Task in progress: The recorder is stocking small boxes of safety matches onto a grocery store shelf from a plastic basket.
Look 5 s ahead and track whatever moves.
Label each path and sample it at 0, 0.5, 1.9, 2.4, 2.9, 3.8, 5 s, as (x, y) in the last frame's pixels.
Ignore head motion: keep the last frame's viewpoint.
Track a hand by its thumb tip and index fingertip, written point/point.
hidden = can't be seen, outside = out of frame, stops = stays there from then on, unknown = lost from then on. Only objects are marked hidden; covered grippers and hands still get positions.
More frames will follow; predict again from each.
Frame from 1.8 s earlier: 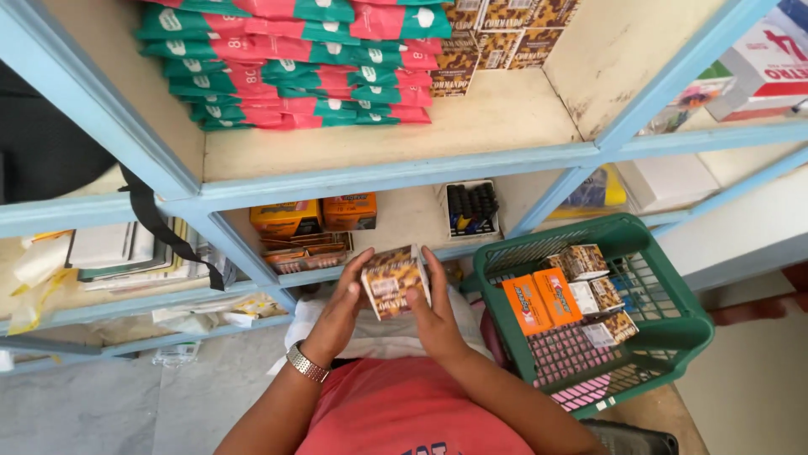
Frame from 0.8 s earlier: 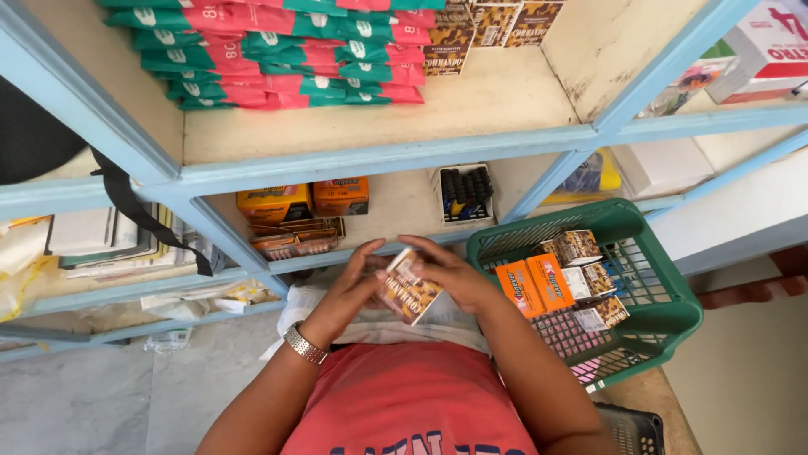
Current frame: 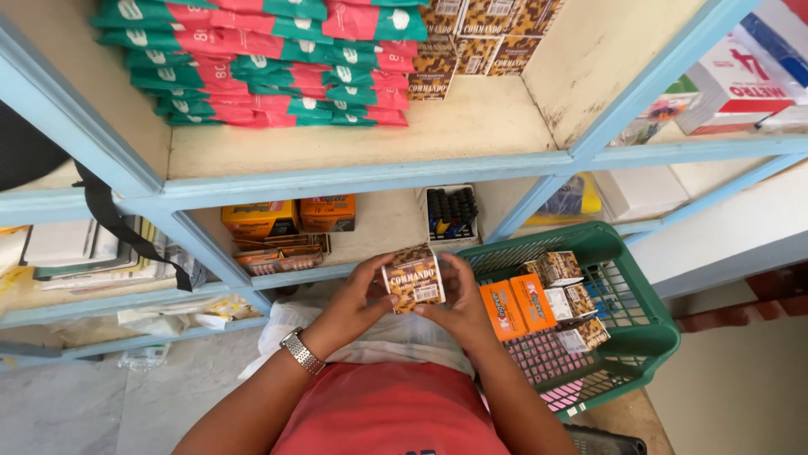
brown camouflage Commando match pack: (413, 278) (458, 215) (482, 78) (483, 79) (478, 73) (479, 77) (470, 68)
left hand: (396, 301)/(393, 255) (432, 242)/(445, 196) (462, 86)/(480, 59) (468, 98)/(465, 62) (448, 86)/(452, 63) (451, 90)/(460, 61) (479, 116)/(492, 101)
right hand: (420, 307)/(438, 262) (472, 247)/(486, 205) (490, 99)/(499, 81) (471, 104)/(507, 58) (470, 98)/(501, 58) (475, 92)/(498, 60) (479, 97)/(492, 53)

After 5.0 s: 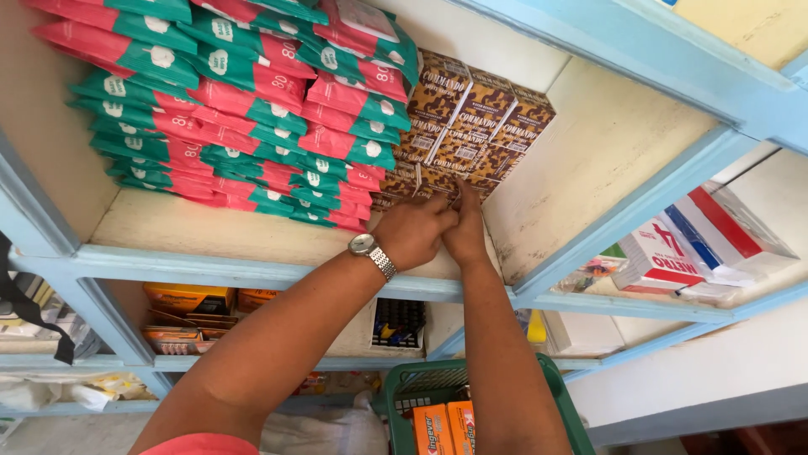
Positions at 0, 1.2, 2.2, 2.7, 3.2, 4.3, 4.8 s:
brown camouflage Commando match pack: hidden hidden hidden (535, 453) outside (478, 346) (387, 397)
left hand: (437, 235)/(451, 224) (415, 216)/(420, 206) (402, 226)/(408, 223) (423, 223)/(431, 220) (426, 223)/(433, 223) (449, 248)/(459, 239) (395, 357)/(420, 335)
right hand: (443, 212)/(460, 177) (454, 215)/(462, 176) (459, 219)/(478, 192) (531, 444)/(547, 441) (526, 453)/outside (526, 340)/(503, 302) (397, 387)/(403, 350)

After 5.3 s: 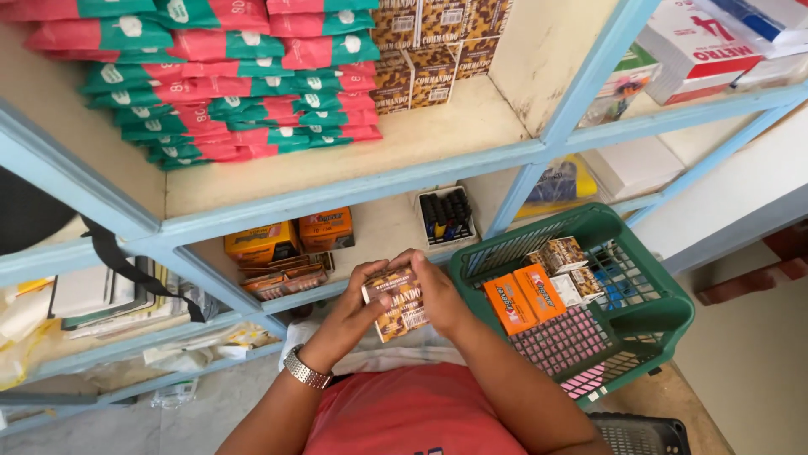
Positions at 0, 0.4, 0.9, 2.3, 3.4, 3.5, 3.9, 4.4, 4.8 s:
brown camouflage Commando match pack: (399, 302) (378, 291) (427, 262) (496, 98) (502, 83) (497, 90) (496, 95) (502, 98) (500, 91)
left hand: (385, 295)/(388, 265) (355, 279)/(367, 261) (407, 277)/(406, 234) (478, 116)/(497, 68) (477, 118)/(488, 63) (474, 122)/(479, 68) (475, 129)/(476, 82) (469, 119)/(473, 114) (471, 104)/(472, 98)
right hand: (417, 257)/(393, 268) (408, 294)/(409, 262) (441, 293)/(459, 253) (506, 107)/(522, 78) (509, 115)/(543, 65) (505, 117)/(526, 72) (503, 116)/(514, 72) (509, 116)/(512, 109) (480, 108)/(498, 83)

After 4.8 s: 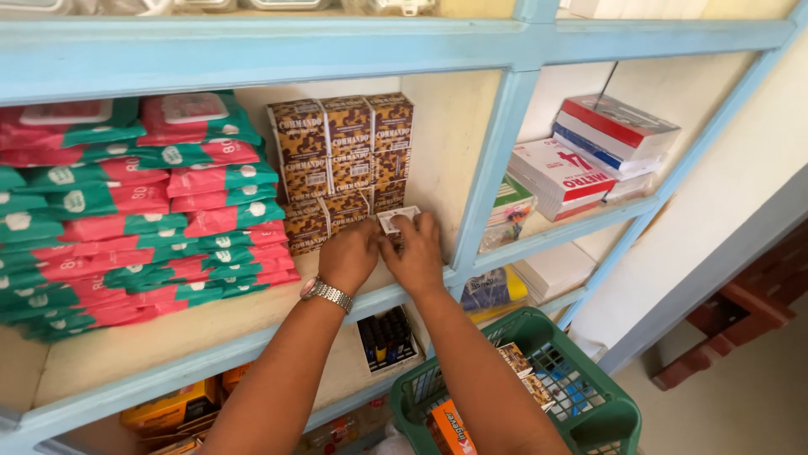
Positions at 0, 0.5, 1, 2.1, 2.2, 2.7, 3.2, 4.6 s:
brown camouflage Commando match pack: (398, 225) (394, 212) (390, 208) (381, 217) (380, 216) (386, 210) (374, 204) (373, 197)
brown camouflage Commando match pack: (535, 391) hidden hidden hidden hidden hidden hidden (529, 369)
left hand: (374, 239)/(375, 233) (362, 226)/(356, 193) (374, 232)/(353, 188) (366, 239)/(359, 228) (365, 239)/(360, 228) (365, 239)/(365, 231) (364, 251)/(367, 230) (375, 255)/(381, 245)
right hand: (383, 242)/(394, 219) (416, 215)/(397, 204) (421, 220)/(396, 212) (381, 239)/(393, 201) (376, 239)/(392, 199) (374, 233)/(398, 203) (382, 216)/(384, 191) (531, 380)/(547, 364)

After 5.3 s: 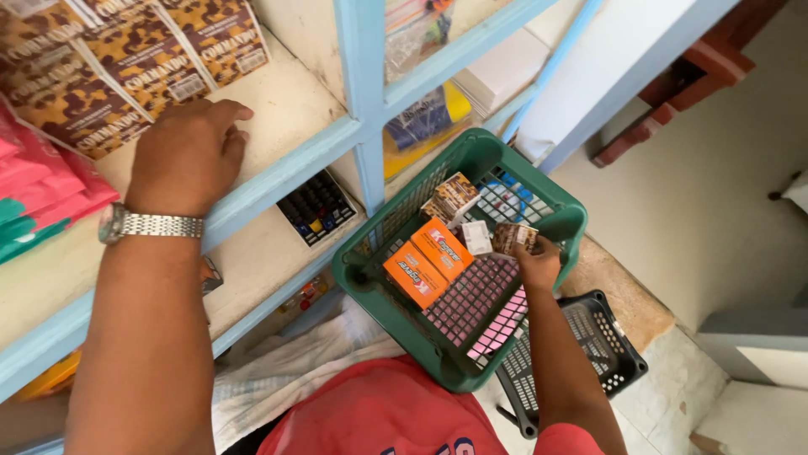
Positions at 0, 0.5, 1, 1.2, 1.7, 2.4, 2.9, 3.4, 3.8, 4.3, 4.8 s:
brown camouflage Commando match pack: (514, 239) (476, 252) (302, 299) (261, 325) (268, 375) (240, 359) (247, 377) (239, 397) (246, 398) (251, 412) (248, 407)
left hand: (239, 138)/(243, 121) (215, 185)/(226, 168) (282, 347)/(253, 302) (255, 362)/(221, 307) (237, 400)/(238, 354) (248, 401)/(231, 367) (179, 394)/(171, 353) (234, 426)/(216, 389) (238, 438)/(224, 407) (240, 448)/(226, 413) (238, 446)/(222, 413)
right hand: (515, 244)/(531, 236) (506, 274)/(486, 244) (322, 329)/(322, 285) (308, 353)/(310, 332) (282, 371)/(270, 319) (279, 323)/(252, 329) (261, 369)/(255, 346) (264, 415)/(240, 376) (283, 406)/(261, 378) (281, 426)/(254, 409) (279, 404)/(269, 402)

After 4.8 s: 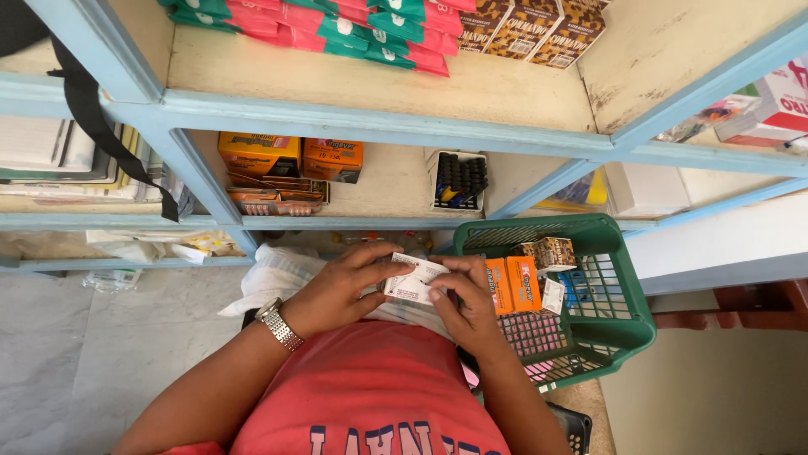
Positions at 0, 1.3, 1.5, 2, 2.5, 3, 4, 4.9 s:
brown camouflage Commando match pack: (415, 279) (442, 258) (474, 215) (550, 118) outside outside outside outside
left hand: (384, 301)/(410, 268) (414, 278)/(439, 253) (440, 236)/(466, 206) (513, 134)/(542, 100) (571, 10)/outside outside outside (534, 10)/outside
right hand: (430, 294)/(430, 287) (459, 285)/(464, 253) (496, 239)/(512, 208) (571, 141)/(597, 98) (617, 18)/outside (605, 6)/outside (581, 7)/outside (525, 23)/outside

